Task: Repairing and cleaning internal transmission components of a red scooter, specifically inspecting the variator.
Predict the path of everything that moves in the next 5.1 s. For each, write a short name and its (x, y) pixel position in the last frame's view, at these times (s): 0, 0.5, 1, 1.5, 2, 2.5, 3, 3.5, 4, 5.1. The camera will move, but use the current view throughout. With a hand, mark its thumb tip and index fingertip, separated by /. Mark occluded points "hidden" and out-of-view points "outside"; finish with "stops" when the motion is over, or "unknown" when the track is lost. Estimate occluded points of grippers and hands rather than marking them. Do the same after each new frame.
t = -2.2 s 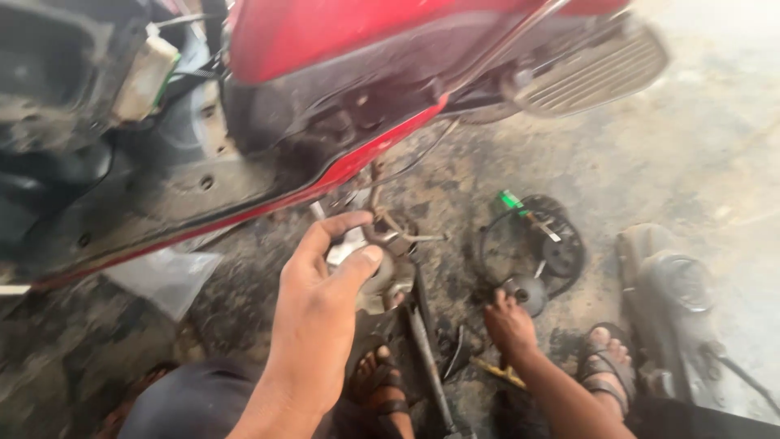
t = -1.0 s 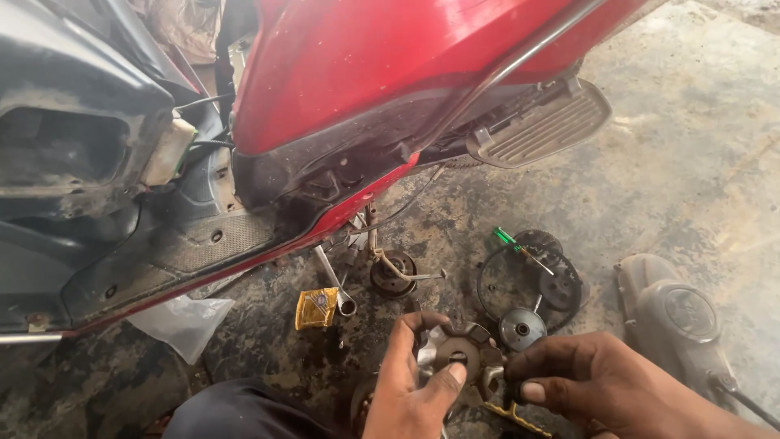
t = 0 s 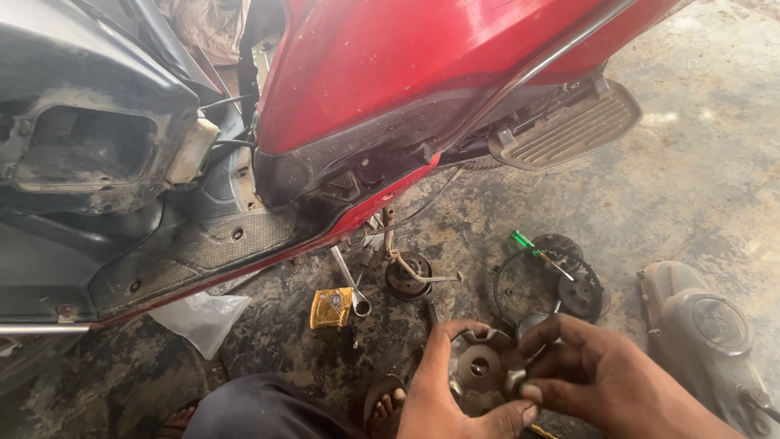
silver variator ramp plate: (481, 367) (481, 374) (481, 375) (489, 376) (498, 382) (508, 399) (504, 386) (494, 376) (501, 382) (490, 369)
left hand: (521, 398)/(488, 329) (522, 412)/(484, 326) (520, 415)/(494, 319) (523, 422)/(500, 321) (532, 427)/(502, 335) (522, 411)/(509, 334) (511, 393)/(507, 329) (512, 391)/(493, 319) (516, 408)/(497, 313) unknown
right hand: (534, 391)/(529, 358) (587, 376)/(540, 359) (562, 388)/(535, 376) (563, 389)/(540, 368) (551, 381)/(534, 351) (550, 363)/(546, 342) (559, 365)/(543, 336) (544, 414)/(521, 325) (536, 374)/(517, 344) (557, 314)/(558, 327)

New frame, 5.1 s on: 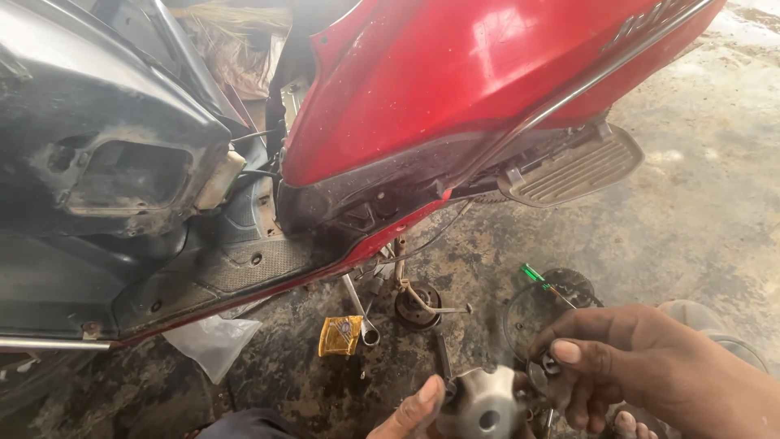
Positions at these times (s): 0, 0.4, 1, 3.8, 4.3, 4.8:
silver variator ramp plate: (489, 399) (486, 395) (478, 394) (293, 335) (291, 331) (290, 328)
round silver variator pulley: hidden hidden hidden (577, 339) (556, 337) (566, 359)
right hand: (553, 345)/(554, 357) (541, 355)/(535, 351) (519, 370)/(518, 370) (564, 350)/(590, 322) (534, 348)/(581, 323) (423, 413)/(441, 393)

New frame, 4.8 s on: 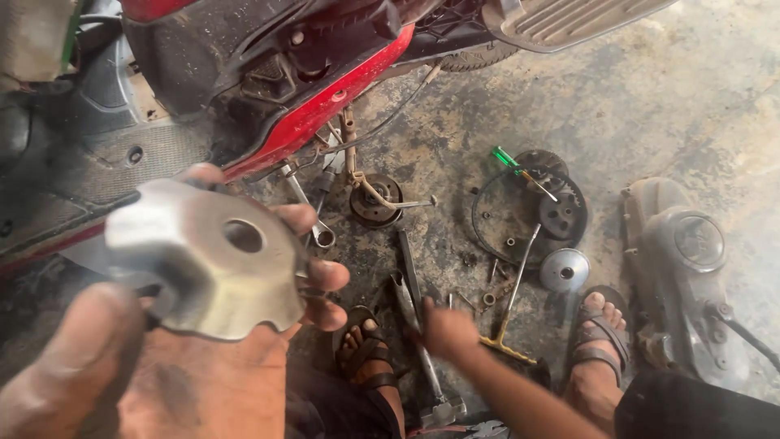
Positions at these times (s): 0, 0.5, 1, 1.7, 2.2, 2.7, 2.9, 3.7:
silver variator ramp plate: (210, 260) (215, 330) (64, 396) outside outside outside hidden outside
long steel tube tool: (420, 341) (420, 341) (420, 341) (380, 364) (352, 432) stops
flat dark metal bar: (409, 271) (409, 271) (409, 271) (409, 271) (409, 271) (391, 287) (362, 308) (376, 317)
left hand: outside/(181, 280) (58, 384)/(161, 225) outside/(40, 285) outside outside unknown
right hand: (412, 330)/(431, 309) (445, 294)/(450, 269) (515, 242)/(518, 225) (400, 376)/(401, 359) (392, 322)/(402, 294) (389, 321)/(393, 284) (376, 340)/(377, 321) (497, 292)/(511, 270)

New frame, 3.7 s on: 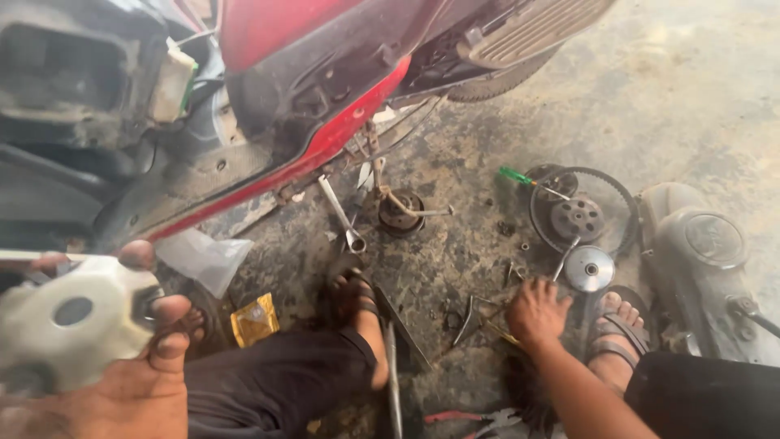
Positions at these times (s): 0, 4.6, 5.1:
right hand: (514, 301)/(526, 280) (530, 239)/(538, 230) (514, 237)/(510, 244)

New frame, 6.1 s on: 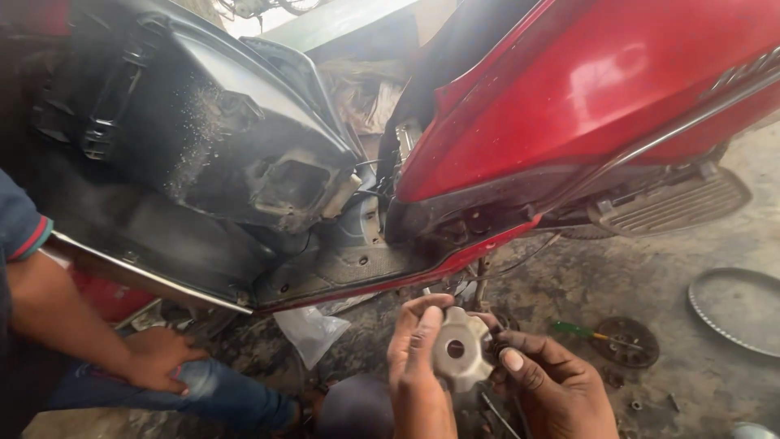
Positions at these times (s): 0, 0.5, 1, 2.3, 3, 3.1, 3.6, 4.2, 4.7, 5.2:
silver variator ramp plate: (461, 349) (468, 358) (469, 365) (527, 311) (526, 290) (526, 289) (519, 293) (512, 297) (511, 292) (518, 299)
round silver variator pulley: (751, 433) (751, 433) (751, 433) (751, 433) (751, 433) (751, 433) (751, 433) (751, 433) (751, 433) (689, 334)
left hand: (429, 312)/(443, 301) (453, 323)/(461, 309) (457, 327)/(469, 318) (553, 298)/(525, 296) (520, 257)/(542, 286) (520, 257)/(543, 286) (521, 270)/(526, 279) (529, 280)/(507, 284) (514, 267)/(524, 285) (526, 284)/(527, 287)
right hand: (510, 354)/(498, 337) (512, 357)/(501, 343) (509, 367)/(494, 355) (542, 308)/(529, 305) (498, 380)/(508, 347) (493, 374)/(506, 342) (578, 345)/(572, 342) (550, 344)/(546, 341) (584, 345)/(582, 342) (610, 390)/(643, 380)

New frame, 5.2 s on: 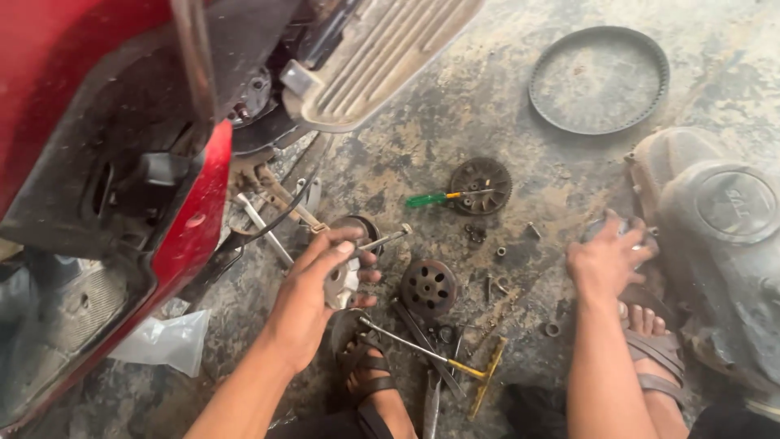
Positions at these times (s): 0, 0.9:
silver variator ramp plate: (342, 278) (355, 311)
round silver variator pulley: (615, 238) (366, 282)
left hand: (341, 249)/(360, 238) (348, 270)/(371, 254)
right hand: (572, 247)/(614, 213) (459, 224)/(423, 219)

